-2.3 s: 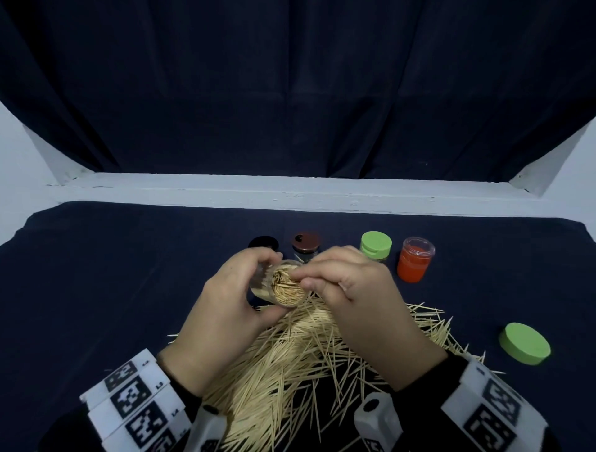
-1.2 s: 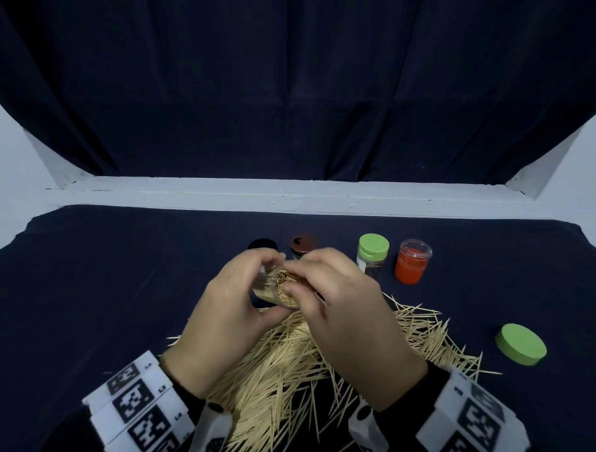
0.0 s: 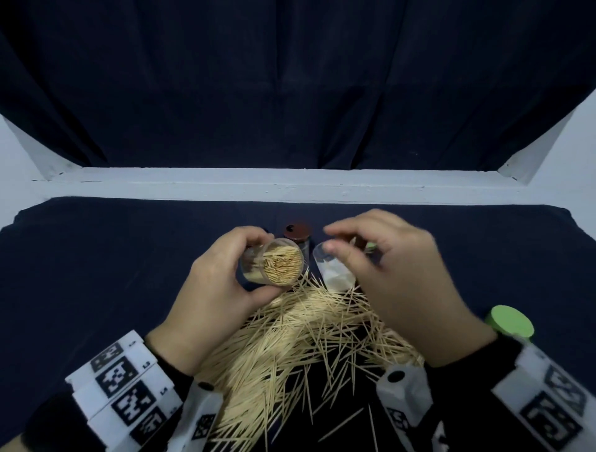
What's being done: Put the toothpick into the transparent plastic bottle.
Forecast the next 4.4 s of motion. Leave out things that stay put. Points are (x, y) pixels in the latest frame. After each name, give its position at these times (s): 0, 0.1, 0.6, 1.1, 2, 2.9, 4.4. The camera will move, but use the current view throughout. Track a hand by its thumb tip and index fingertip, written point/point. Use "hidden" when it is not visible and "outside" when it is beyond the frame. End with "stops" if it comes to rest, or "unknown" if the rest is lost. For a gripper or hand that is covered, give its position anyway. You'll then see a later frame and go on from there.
transparent plastic bottle of toothpicks: (274, 263) (272, 268) (294, 301) (300, 301) (295, 301) (291, 297) (285, 293)
bunch of toothpicks: hidden hidden (415, 338) (403, 331) (370, 311) (310, 289) (303, 283)
left hand: (293, 291)/(277, 242) (293, 297)/(278, 248) (312, 335)/(301, 280) (317, 332)/(306, 281) (310, 328)/(299, 285) (306, 327)/(306, 282) (313, 319)/(304, 273)
right hand: (324, 240)/(319, 229) (359, 253)/(353, 235) (491, 380)/(448, 326) (443, 378)/(427, 346) (387, 310)/(387, 313) (338, 283)/(324, 279) (284, 282)/(285, 276)

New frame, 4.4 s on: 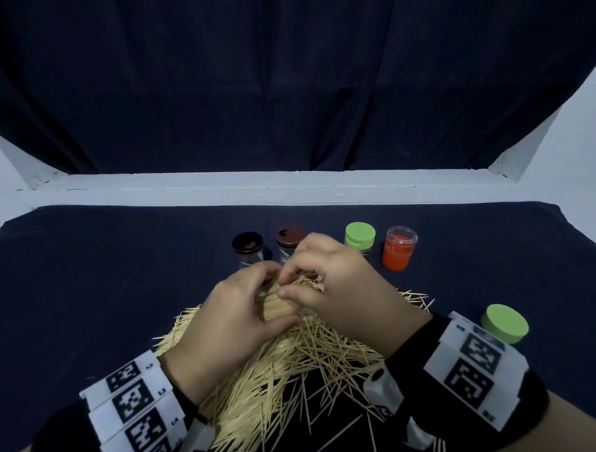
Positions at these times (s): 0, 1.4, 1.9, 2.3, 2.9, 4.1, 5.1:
transparent plastic bottle of toothpicks: (278, 301) (279, 284) (275, 285) (280, 279) (278, 285) (280, 271) (299, 284)
bunch of toothpicks: (296, 290) (291, 276) (286, 279) (287, 275) hidden hidden hidden
left hand: (307, 326)/(297, 279) (301, 316)/(285, 266) (302, 317)/(289, 268) (302, 310)/(283, 260) (306, 311)/(293, 263) (304, 298)/(285, 249) (325, 317)/(311, 261)
right hand: (276, 290)/(277, 284) (300, 311)/(312, 233) (296, 279)/(289, 277) (304, 276)/(298, 254) (319, 288)/(298, 282) (304, 268)/(293, 250) (322, 282)/(308, 275)

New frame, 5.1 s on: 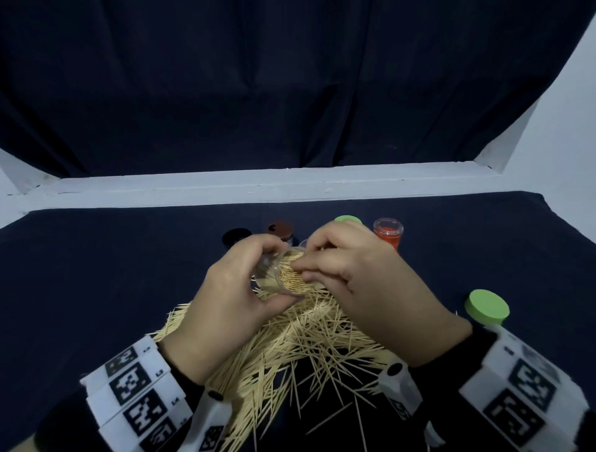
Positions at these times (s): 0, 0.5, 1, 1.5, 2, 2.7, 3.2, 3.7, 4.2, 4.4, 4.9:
transparent plastic bottle of toothpicks: (282, 272) (278, 291) (283, 294) (285, 296) (283, 296) (284, 296) (281, 295) (273, 289) (270, 293) (269, 295) (266, 291)
bunch of toothpicks: hidden (391, 357) (391, 357) (391, 357) (390, 360) (381, 355) (369, 326) (305, 271) (291, 282) (285, 285) (286, 278)
left hand: (308, 303)/(293, 251) (296, 323)/(286, 272) (300, 326)/(290, 276) (301, 328)/(292, 281) (300, 327)/(288, 281) (301, 330)/(291, 281) (302, 324)/(288, 279) (289, 319)/(276, 277) (286, 323)/(285, 281) (286, 323)/(284, 277) (287, 317)/(276, 274)
right hand: (303, 269)/(291, 263) (466, 353)/(433, 297) (422, 333)/(406, 303) (405, 337)/(401, 338) (400, 409)/(374, 331) (382, 357)/(377, 338) (393, 328)/(381, 321) (341, 281)/(331, 281) (328, 278)/(306, 263) (315, 280)/(303, 278) (291, 276)/(289, 271)

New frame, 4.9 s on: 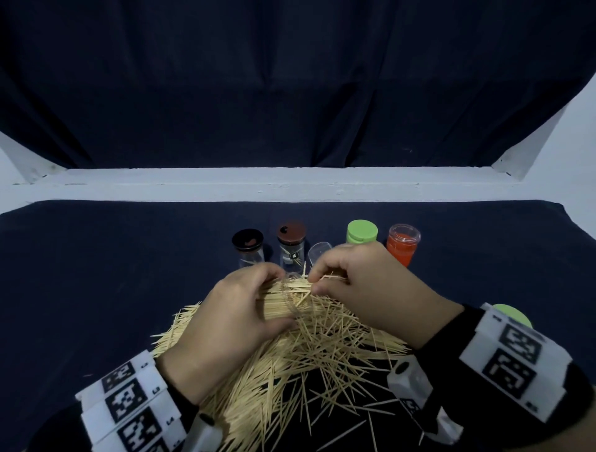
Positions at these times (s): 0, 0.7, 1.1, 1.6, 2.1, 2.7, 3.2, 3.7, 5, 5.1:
bunch of toothpicks: (302, 287) (306, 282) (305, 284) (297, 283) (296, 277) (293, 281) (297, 282) (294, 277) (294, 279) hidden
left hand: (301, 328)/(291, 283) (303, 326)/(288, 279) (303, 330)/(298, 279) (305, 325)/(291, 275) (306, 319)/(285, 270) (302, 324)/(291, 273) (300, 322)/(290, 275) (302, 319)/(283, 270) stops
right hand: (307, 285)/(305, 279) (297, 286)/(295, 280) (293, 283)/(285, 274) (294, 257)/(295, 256) (315, 236)/(303, 231) (297, 281)/(293, 264) (318, 276)/(305, 281) (310, 281)/(299, 239) (302, 264)/(296, 254) (302, 284)/(301, 262)

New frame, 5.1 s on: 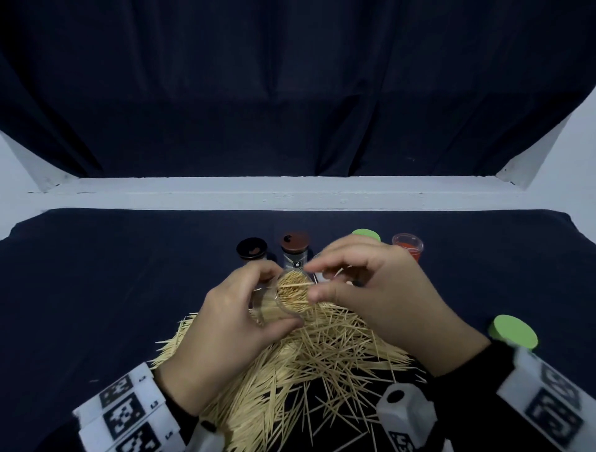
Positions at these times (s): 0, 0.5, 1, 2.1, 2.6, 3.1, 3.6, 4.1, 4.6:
transparent plastic bottle of toothpicks: (281, 298) (282, 301) (282, 301) (287, 299) (296, 306) (310, 316) (306, 316) (311, 315) (311, 317)
left hand: (306, 330)/(290, 279) (313, 335)/(298, 276) (311, 332)/(296, 275) (311, 331)/(298, 275) (317, 340)/(305, 284) (328, 354)/(319, 296) (324, 351)/(315, 300) (327, 352)/(316, 294) (329, 353)/(317, 294)
right hand: (304, 294)/(302, 272) (294, 299)/(298, 284) (286, 291)/(282, 271) (290, 298)/(304, 291) (403, 273)/(405, 266) (482, 445)/(471, 365) (471, 415)/(454, 386) (461, 400)/(468, 398) (427, 385)/(408, 364)

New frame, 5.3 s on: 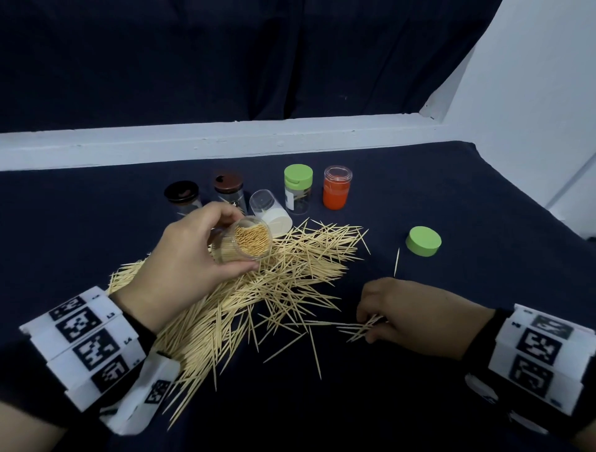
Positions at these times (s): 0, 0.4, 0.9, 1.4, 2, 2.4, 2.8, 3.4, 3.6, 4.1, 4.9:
transparent plastic bottle of toothpicks: (242, 240) (241, 241) (235, 239) (228, 234) (210, 225) (209, 223) (213, 229) (215, 226) (207, 222) (213, 227) (217, 231)
small bunch of toothpicks: (361, 328) (363, 328) (338, 271) (213, 164) (175, 174) (174, 176) (182, 187) hidden hidden hidden hidden
bunch of toothpicks: hidden hidden hidden hidden hidden hidden hidden hidden (294, 293) (286, 293) (299, 253)
left hand: (262, 270)/(248, 221) (262, 270)/(248, 221) (258, 267)/(242, 221) (252, 260)/(231, 213) (245, 251)/(218, 203) (245, 251)/(218, 200) (241, 252)/(219, 206) (235, 251)/(217, 209) (233, 247)/(215, 205) (236, 252)/(217, 207) (237, 256)/(218, 214)
right hand: (355, 334)/(344, 317) (359, 326)/(354, 327) (348, 278)/(352, 281) (243, 182)/(239, 189) (218, 215)/(213, 197) (220, 216)/(221, 200) (217, 213)/(213, 207) (233, 186)/(234, 188) (275, 233)/(286, 230) (280, 311)/(292, 278) (310, 253)/(319, 262)

